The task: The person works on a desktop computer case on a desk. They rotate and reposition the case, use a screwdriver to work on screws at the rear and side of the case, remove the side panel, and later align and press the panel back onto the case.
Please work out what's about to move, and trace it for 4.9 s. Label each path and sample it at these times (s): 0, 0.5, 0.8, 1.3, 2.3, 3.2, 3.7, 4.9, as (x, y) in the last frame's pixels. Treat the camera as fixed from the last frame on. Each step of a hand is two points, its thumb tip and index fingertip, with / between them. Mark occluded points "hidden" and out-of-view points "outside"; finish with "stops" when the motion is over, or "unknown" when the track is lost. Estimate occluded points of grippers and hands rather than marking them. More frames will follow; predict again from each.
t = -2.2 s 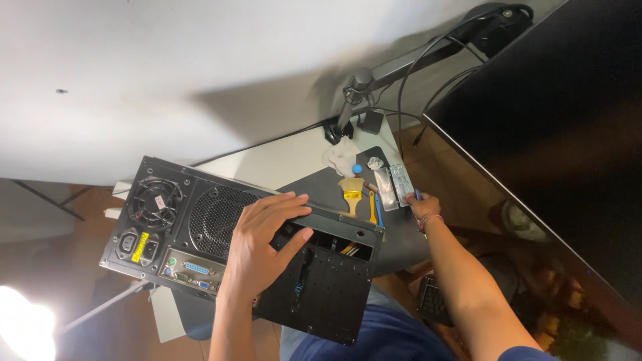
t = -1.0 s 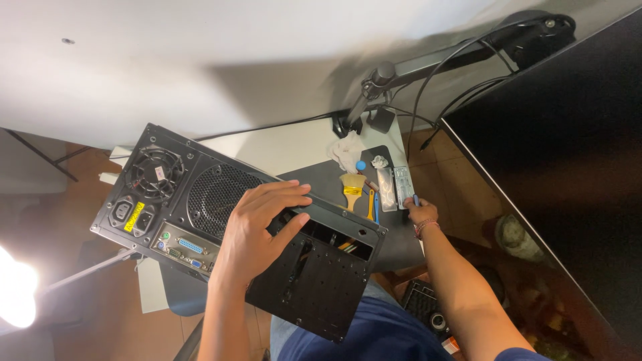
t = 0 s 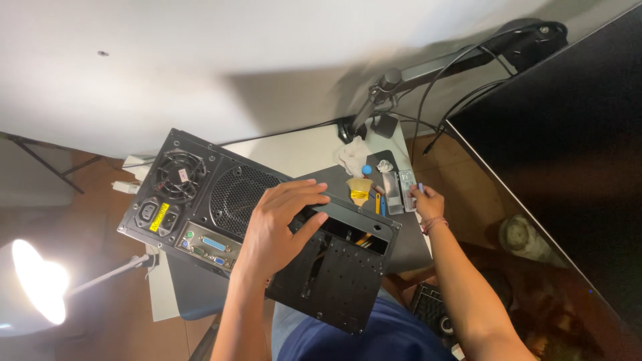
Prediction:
black desktop computer case: (261, 233) (261, 233) (267, 219) (272, 211) (281, 210) (263, 211) stops
blue-handled screwdriver: (420, 188) (379, 134) (394, 157) (404, 190) (406, 173) (387, 162) (371, 168) (391, 150)
white desk lamp: (28, 289) (28, 289) (28, 289) (28, 289) (28, 289) (28, 289) (36, 274) (15, 238)
left hand: (324, 216)/(323, 200) (241, 204)/(236, 191) (182, 160)/(156, 124) (188, 159)/(161, 117) (196, 154)/(166, 126) (90, 342)/(30, 298) (12, 326)/outside (347, 188)/(356, 148)
right hand: (412, 186)/(410, 189) (371, 145)/(363, 124) (381, 162)/(379, 147) (400, 189)/(387, 194) (387, 168)/(387, 171) (359, 162)/(374, 174) (346, 169)/(362, 179) (380, 141)/(375, 151)

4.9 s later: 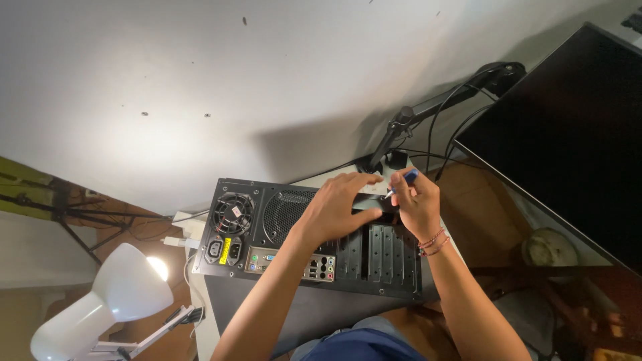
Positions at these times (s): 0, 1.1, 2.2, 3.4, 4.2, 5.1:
blue-handled screwdriver: (404, 180) (395, 184) (382, 184) (383, 186) (390, 193) (383, 192)
left hand: (377, 213)/(379, 181) (389, 188)/(394, 162) (380, 190)/(375, 177) (377, 195)/(380, 179) (384, 199)/(390, 183) (362, 195)/(359, 193)
right hand: (395, 175)/(391, 184) (384, 190)/(386, 180) (371, 196)/(377, 194) (367, 201)/(368, 191) (379, 202)/(385, 198) (375, 198)/(387, 181)

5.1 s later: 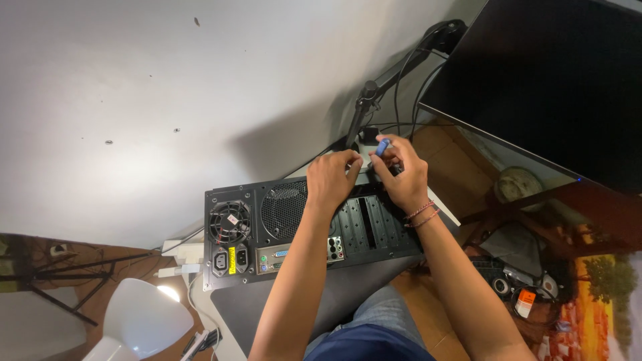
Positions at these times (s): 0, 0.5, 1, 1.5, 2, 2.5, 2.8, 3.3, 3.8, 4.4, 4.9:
left hand: (360, 161)/(357, 160) (359, 164)/(357, 162) (360, 162)/(357, 159) (360, 160)/(355, 159) (364, 160)/(365, 159) (371, 166)/(369, 159) stops
right hand: (374, 158)/(381, 139) (374, 157)/(384, 140) (373, 154)/(374, 137) (373, 149)/(377, 133) (377, 152)/(380, 139) (380, 148)/(389, 128) (376, 152)/(381, 134) stops

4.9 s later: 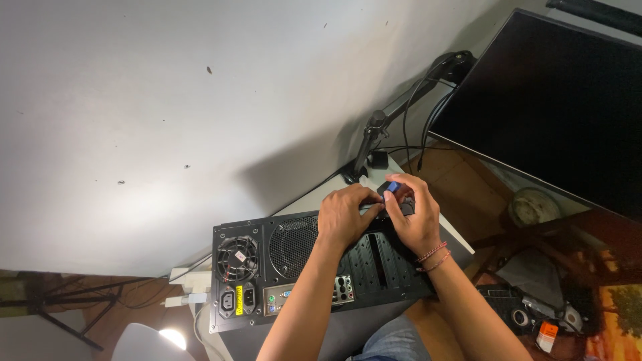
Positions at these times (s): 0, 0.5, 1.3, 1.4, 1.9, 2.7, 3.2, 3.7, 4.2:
blue-handled screwdriver: (391, 188) (393, 186) (390, 187) (390, 187) (393, 187) (406, 182) (411, 182) (402, 177) (390, 196)
left hand: (380, 207)/(374, 200) (381, 206)/(376, 202) (381, 205)/(377, 197) (381, 206)/(377, 197) (383, 205)/(377, 199) (385, 204)/(378, 201) (387, 203)/(373, 203) (371, 194)/(363, 194) (364, 192)/(358, 193)
right hand: (387, 193)/(397, 176) (387, 192)/(397, 170) (385, 194)/(392, 171) (386, 194)/(392, 171) (387, 193)/(394, 171) (400, 191)/(410, 166) (403, 191)/(418, 165) (396, 187)/(404, 162) (370, 202)/(374, 180)

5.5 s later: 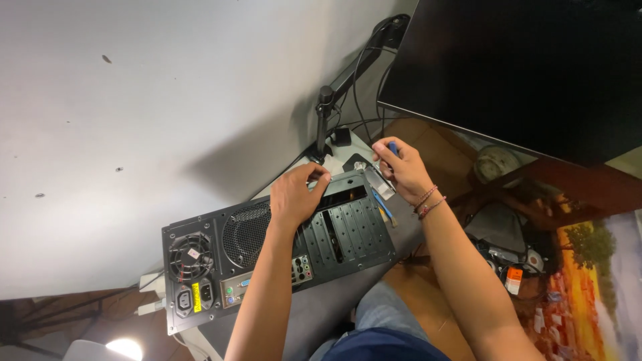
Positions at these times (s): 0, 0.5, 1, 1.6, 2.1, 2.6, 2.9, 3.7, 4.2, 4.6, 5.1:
black desktop computer case: (276, 253) (276, 253) (276, 253) (276, 253) (276, 253) (276, 253) (276, 253) (276, 253) (276, 253) (276, 253) (307, 244)
blue-handled screwdriver: (392, 149) (426, 159) (422, 171) (409, 183) (397, 193) (392, 193) (394, 196) hidden hidden hidden hidden
left hand: (328, 176)/(325, 174) (349, 160)/(343, 163) (350, 159)/(344, 161) (348, 161)/(342, 164) (348, 159)/(342, 162) (346, 156)/(342, 159) (345, 156)/(342, 155) (345, 157)/(342, 156) (323, 170)/(317, 164) (282, 254)/(269, 250) (298, 283)/(260, 318)
right hand: (379, 147)/(377, 149) (413, 158)/(412, 158) (414, 172)/(412, 171) (421, 173)/(419, 174) (400, 201)/(397, 190) (390, 202)/(393, 189) (392, 204)/(395, 192) (369, 146)/(363, 156) (358, 182)/(342, 180) (335, 188)/(324, 186) (299, 205)/(284, 203)

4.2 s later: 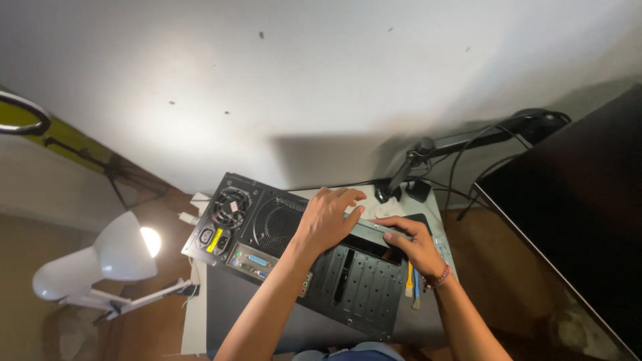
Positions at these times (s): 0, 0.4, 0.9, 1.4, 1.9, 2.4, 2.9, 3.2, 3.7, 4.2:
left hand: (361, 208)/(361, 199) (277, 252)/(269, 241) (274, 284)/(228, 285) (275, 292)/(233, 286) (276, 293)/(230, 283) (277, 295)/(253, 282) (268, 284)/(240, 260) (270, 286)/(243, 262) (272, 288)/(243, 265) (270, 288)/(238, 264)
right hand: (386, 238)/(374, 226) (362, 230)/(355, 220) (321, 221)/(312, 208) (321, 235)/(304, 210) (327, 226)/(310, 217) (328, 237)/(299, 209) (334, 234)/(309, 207) stops

